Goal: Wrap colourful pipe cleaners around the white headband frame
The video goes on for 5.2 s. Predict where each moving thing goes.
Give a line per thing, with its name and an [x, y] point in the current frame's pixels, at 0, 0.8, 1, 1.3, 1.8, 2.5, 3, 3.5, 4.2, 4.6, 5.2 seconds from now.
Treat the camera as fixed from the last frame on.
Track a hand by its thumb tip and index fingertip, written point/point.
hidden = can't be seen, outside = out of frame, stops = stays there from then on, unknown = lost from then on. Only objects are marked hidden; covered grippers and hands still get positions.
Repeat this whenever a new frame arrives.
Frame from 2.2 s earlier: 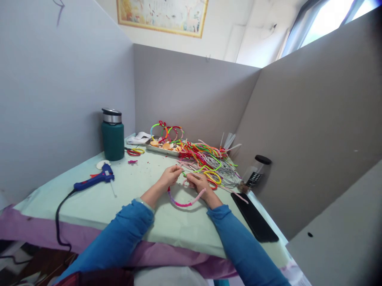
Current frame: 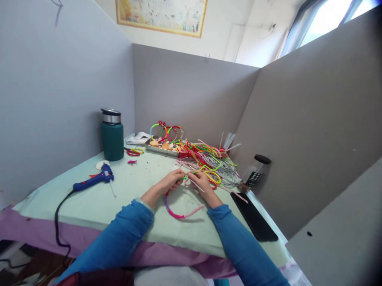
right hand: [188, 174]/[188, 174] [187, 176]/[188, 180] [187, 177]/[188, 180] [188, 176]/[188, 179] [191, 175]/[189, 177] [192, 175]/[190, 171] [191, 176]/[190, 171] [191, 172]/[191, 175] [187, 177]/[188, 182] [189, 176]/[189, 180] [190, 174]/[188, 175]

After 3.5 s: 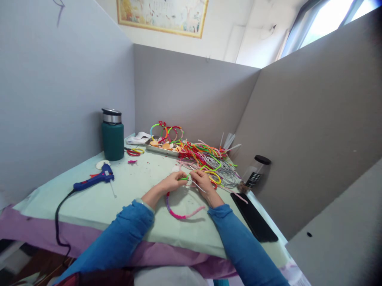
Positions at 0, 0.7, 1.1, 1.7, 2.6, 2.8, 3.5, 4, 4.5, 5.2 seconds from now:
left hand: [190, 183]/[188, 181] [185, 173]/[184, 176] [187, 176]/[190, 174] [185, 174]/[188, 177] [188, 180]/[186, 185] [188, 180]/[187, 177] [187, 173]/[182, 177] [189, 175]/[181, 179] [190, 177]/[185, 179] [190, 179]/[187, 184]

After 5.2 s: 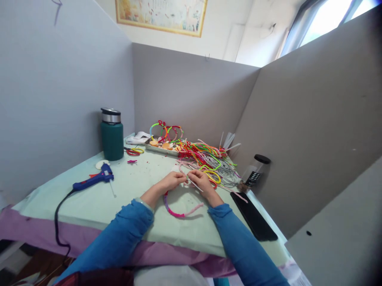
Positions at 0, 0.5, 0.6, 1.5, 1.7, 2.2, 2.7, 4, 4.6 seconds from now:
left hand: [190, 178]/[186, 183] [188, 179]/[186, 181] [187, 179]/[186, 178] [188, 173]/[182, 177] [188, 174]/[182, 177] [190, 178]/[186, 181] [189, 176]/[183, 178] [188, 179]/[186, 177] [186, 177]/[187, 176]

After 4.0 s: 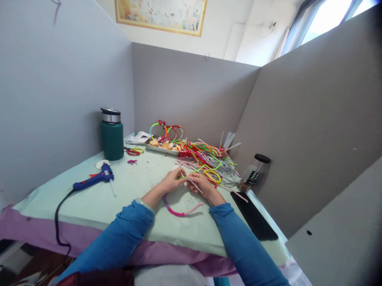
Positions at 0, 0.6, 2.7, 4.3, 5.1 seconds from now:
left hand: [188, 179]/[187, 177] [186, 177]/[187, 176] [188, 180]/[184, 184] [193, 185]/[188, 187] [188, 185]/[188, 191]
right hand: [187, 178]/[189, 181] [188, 175]/[189, 179] [197, 152]/[197, 158] [212, 155]/[211, 158] [206, 142]/[206, 144]

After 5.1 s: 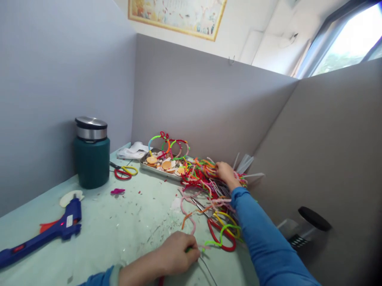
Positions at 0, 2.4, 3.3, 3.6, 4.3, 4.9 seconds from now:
headband wrapped in colourful pipe cleaners: [161, 281] hidden [205, 277] [206, 280] [177, 267] [177, 267]
left hand: [196, 252]/[195, 261] [197, 265]/[203, 270] [198, 266]/[200, 273] [199, 267]/[201, 272] [215, 174]/[212, 176] [210, 170]/[206, 170]
right hand: [218, 167]/[217, 168] [218, 180]/[219, 179] [229, 164]/[228, 165] [219, 168]/[220, 171] [218, 174]/[217, 175] [213, 182]/[216, 174]

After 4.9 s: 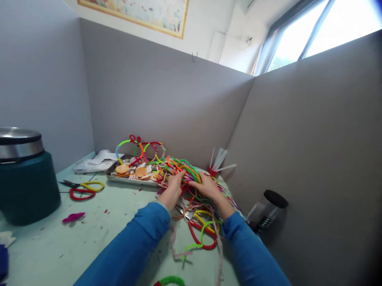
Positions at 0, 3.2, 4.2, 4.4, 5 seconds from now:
bunch of multicoloured pipe cleaners: [186, 176] [193, 178] [192, 180] stops
left hand: [187, 170]/[183, 171] [187, 177]/[181, 178] [185, 180]/[185, 165] [193, 186]/[192, 174] [197, 172]/[192, 173]
right hand: [191, 182]/[194, 173] [215, 158]/[216, 159] [196, 180]/[198, 180] [198, 171]/[198, 177] [199, 174]/[199, 181]

